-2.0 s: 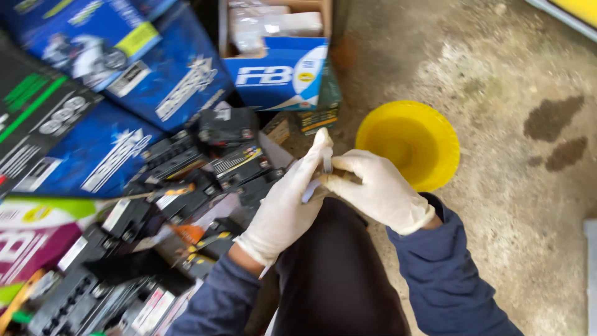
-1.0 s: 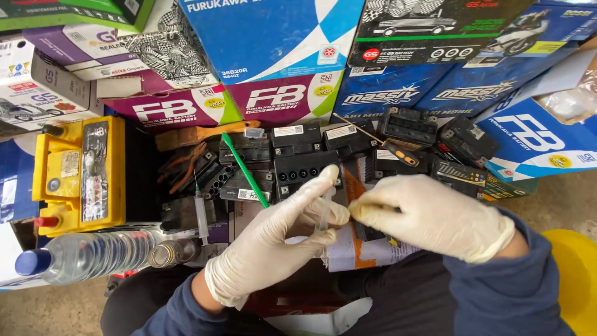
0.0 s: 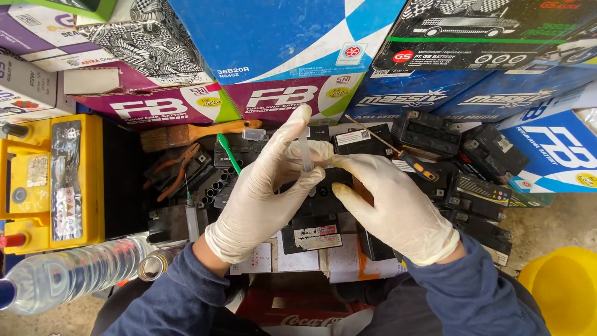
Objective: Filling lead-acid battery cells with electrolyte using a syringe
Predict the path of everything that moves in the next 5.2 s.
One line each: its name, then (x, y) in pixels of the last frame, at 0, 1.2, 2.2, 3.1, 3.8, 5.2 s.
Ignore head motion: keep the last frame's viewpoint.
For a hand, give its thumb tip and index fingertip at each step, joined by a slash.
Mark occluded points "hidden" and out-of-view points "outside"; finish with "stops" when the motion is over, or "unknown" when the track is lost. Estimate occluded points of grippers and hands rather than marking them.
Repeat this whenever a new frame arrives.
small clear plastic syringe: (305, 152) (314, 176) (319, 192) stops
left hand: (315, 176)/(304, 119) (310, 195)/(317, 149) (317, 200)/(326, 173) (314, 201)/(330, 177) (317, 202)/(330, 179) (324, 200)/(331, 180)
right hand: (337, 189)/(327, 158) (336, 217)/(332, 159) stops

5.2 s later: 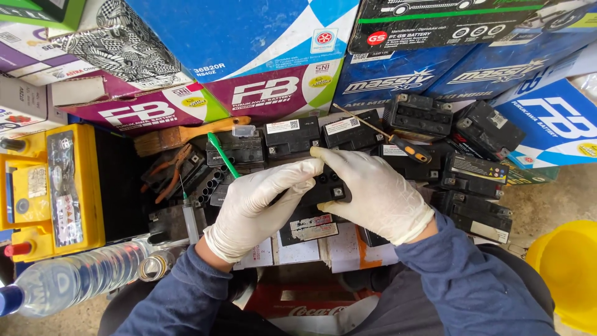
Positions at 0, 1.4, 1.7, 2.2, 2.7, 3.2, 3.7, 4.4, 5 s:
small clear plastic syringe: (300, 184) (297, 180) (297, 180) (296, 179) (297, 177) (294, 180) (288, 176) (302, 192) (524, 261)
left hand: (308, 187)/(310, 167) (312, 164)/(297, 132) (313, 165)/(296, 137) (299, 166)/(288, 146) (302, 161)/(287, 153) (307, 186)/(315, 164) (299, 176)/(307, 160) (313, 195)/(316, 193) (504, 279)/(509, 269)
right hand: (325, 208)/(314, 148) (316, 202)/(312, 146) (315, 202)/(310, 147) (320, 204)/(313, 150) (322, 206)/(311, 152) (322, 210)/(312, 152) (322, 208)/(312, 152) (331, 207)/(341, 129) (540, 252)/(535, 232)

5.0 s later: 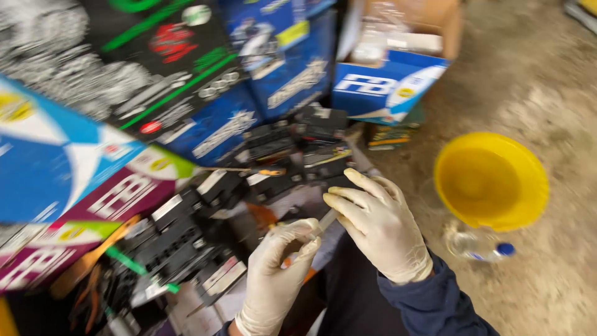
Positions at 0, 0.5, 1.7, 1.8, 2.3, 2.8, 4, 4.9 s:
small clear plastic syringe: (324, 223) (473, 197) (466, 184) (466, 184) (468, 181) (473, 176) (483, 172) (480, 167)
left hand: (317, 244)/(314, 235) (465, 221)/(471, 212) (458, 195)/(461, 194) (455, 193)/(458, 192) (457, 190)/(458, 190) (461, 190)/(462, 186) (536, 140)/(503, 156) (487, 125)/(498, 137)
right hand: (338, 208)/(324, 196) (466, 224)/(484, 197) (458, 198)/(461, 195) (459, 198)/(461, 197) (460, 195)/(463, 194) (463, 193)/(462, 177) (471, 185)/(472, 177) (474, 170)/(470, 168)

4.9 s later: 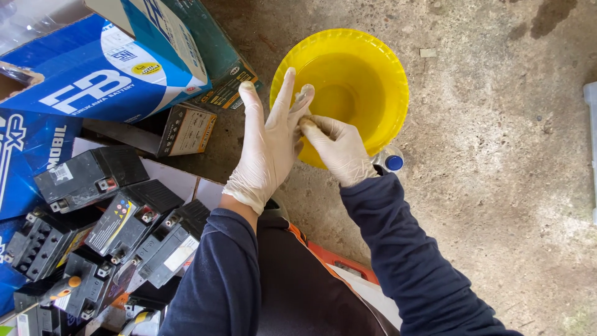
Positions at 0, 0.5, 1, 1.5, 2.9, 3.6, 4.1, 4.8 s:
small clear plastic syringe: (304, 110) (301, 115) (312, 102) (328, 80) (303, 92) (297, 98) (307, 100) (291, 116)
left hand: (240, 86)/(289, 69) (255, 89)/(288, 68) (300, 97)/(280, 77) (282, 126)/(272, 98) (271, 120)/(286, 85) (251, 111)/(280, 77) (229, 77)/(261, 49) (236, 81)/(266, 59)
right hand: (299, 120)/(296, 117) (296, 128)/(295, 123) (302, 117)/(300, 112) (315, 94)/(314, 86) (287, 112)/(284, 109) (287, 119)/(285, 112) (289, 123)/(290, 110) (284, 144)/(281, 140)

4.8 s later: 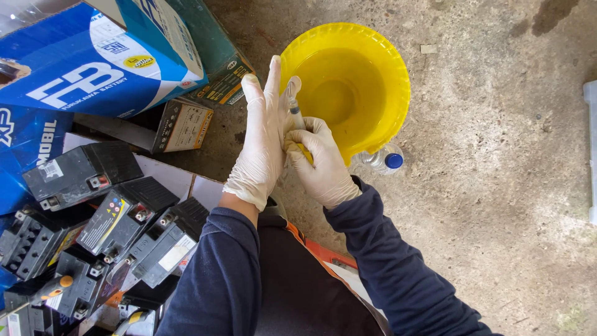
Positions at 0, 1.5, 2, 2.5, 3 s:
small clear plastic syringe: (297, 117) (317, 108) (313, 115) (309, 123) (308, 119)
left hand: (243, 82)/(273, 58) (312, 129)/(312, 118) (308, 134)/(307, 127) (306, 135)/(303, 132) (299, 136)/(299, 137)
right hand: (289, 146)/(286, 141) (317, 128)/(305, 103) (316, 133)/(307, 119) (313, 130)/(307, 113) (314, 117)/(311, 102)

